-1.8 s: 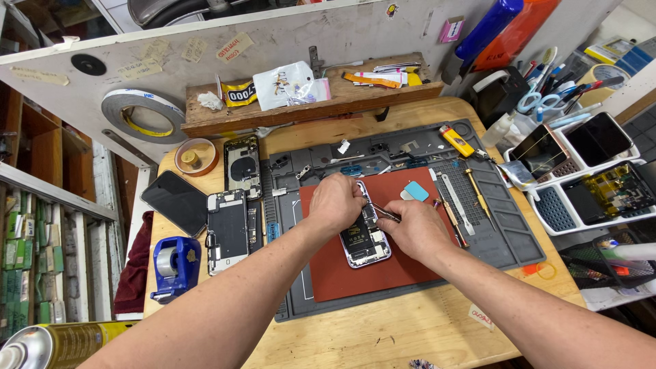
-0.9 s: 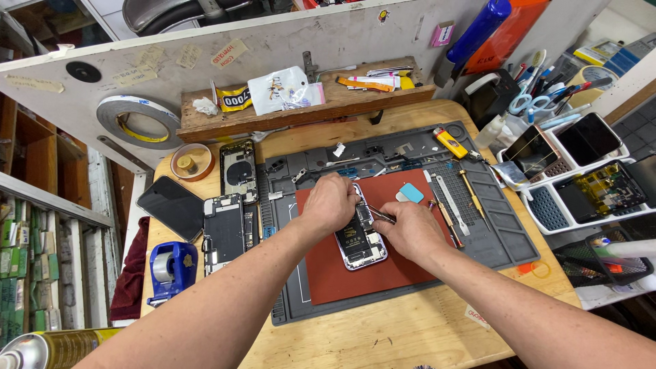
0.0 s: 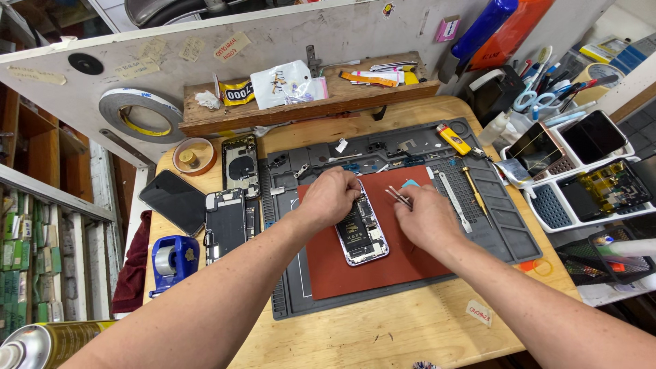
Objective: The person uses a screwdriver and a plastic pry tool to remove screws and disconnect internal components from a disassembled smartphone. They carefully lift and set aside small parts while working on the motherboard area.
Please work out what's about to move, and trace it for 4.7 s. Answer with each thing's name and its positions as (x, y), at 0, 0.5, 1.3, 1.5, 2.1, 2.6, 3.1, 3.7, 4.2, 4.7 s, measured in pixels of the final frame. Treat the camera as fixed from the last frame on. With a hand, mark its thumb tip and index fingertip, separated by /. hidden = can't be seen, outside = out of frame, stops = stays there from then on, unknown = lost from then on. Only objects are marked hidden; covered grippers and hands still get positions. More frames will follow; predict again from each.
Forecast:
opened smartphone with lilac frame and exposed battery: (359, 224) (356, 222) (355, 222) (356, 221) (361, 214) (361, 208) (347, 207) (347, 212) stops
curved metal tweezers: (400, 198) (404, 193) (384, 204) (380, 214) (397, 193) (391, 192) (393, 195) (386, 201) (378, 215) (377, 214)
left hand: (354, 193)/(354, 193) (325, 195)/(330, 185) (331, 208)/(332, 211) (337, 211)/(339, 214) (339, 211)/(347, 209) (346, 206)/(360, 203) (323, 205)/(327, 202) (324, 209)/(328, 208) stops
right hand: (397, 205)/(400, 194) (403, 202)/(406, 190) (381, 209)/(378, 214) (379, 219)/(382, 208) (387, 204)/(381, 201) (383, 206)/(373, 197) (391, 200)/(388, 206) (389, 204)/(387, 198) (384, 217)/(380, 213) (381, 213)/(375, 210)

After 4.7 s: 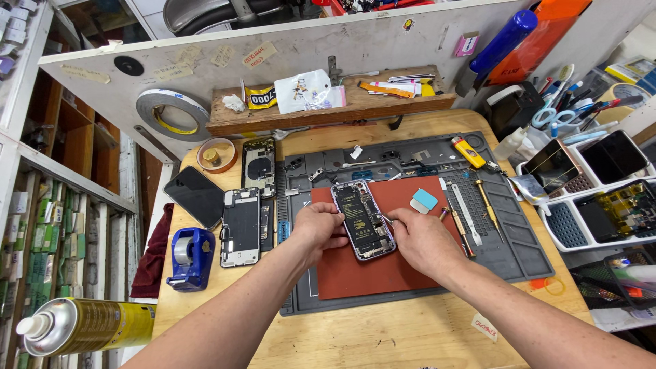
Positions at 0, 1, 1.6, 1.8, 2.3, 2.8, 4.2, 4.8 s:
curved metal tweezers: (391, 221) (395, 204) (389, 206) (391, 206) (397, 224) (394, 224) (465, 200) (460, 201)
brass precision screwdriver with reddish cap: (442, 215) (442, 215) (442, 215) (442, 215) (442, 215) (442, 215) (442, 215) (431, 236)
right hand: (394, 221)/(389, 218) (386, 212)/(382, 204) (382, 218)/(378, 212) (381, 213)/(379, 210) (395, 228)/(393, 212) (393, 229)/(390, 217) (466, 212)/(475, 207) (425, 225)/(445, 238)

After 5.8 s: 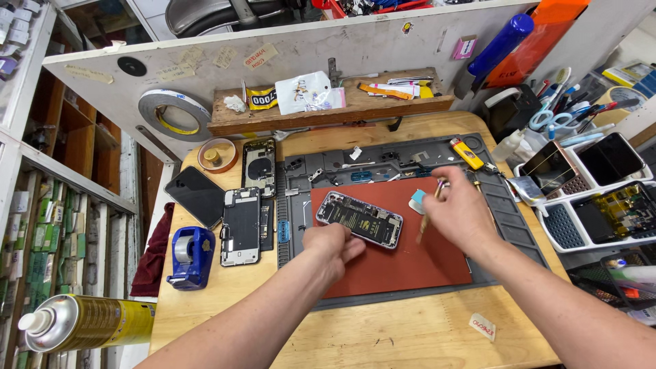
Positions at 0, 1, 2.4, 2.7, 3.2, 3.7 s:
brass precision screwdriver with reddish cap: (429, 210) (421, 237) stops
slim yellow precision screwdriver: (489, 210) (478, 200) (356, 191) (349, 195) (349, 190) (357, 190)
left hand: (344, 231)/(348, 229) (382, 250)/(366, 250) (379, 246)/(366, 249) stops
right hand: (428, 200)/(439, 175) (473, 201)/(482, 197) (374, 190)/(378, 179) (367, 187)/(371, 176) (371, 181)/(379, 175) (381, 176)/(387, 169)

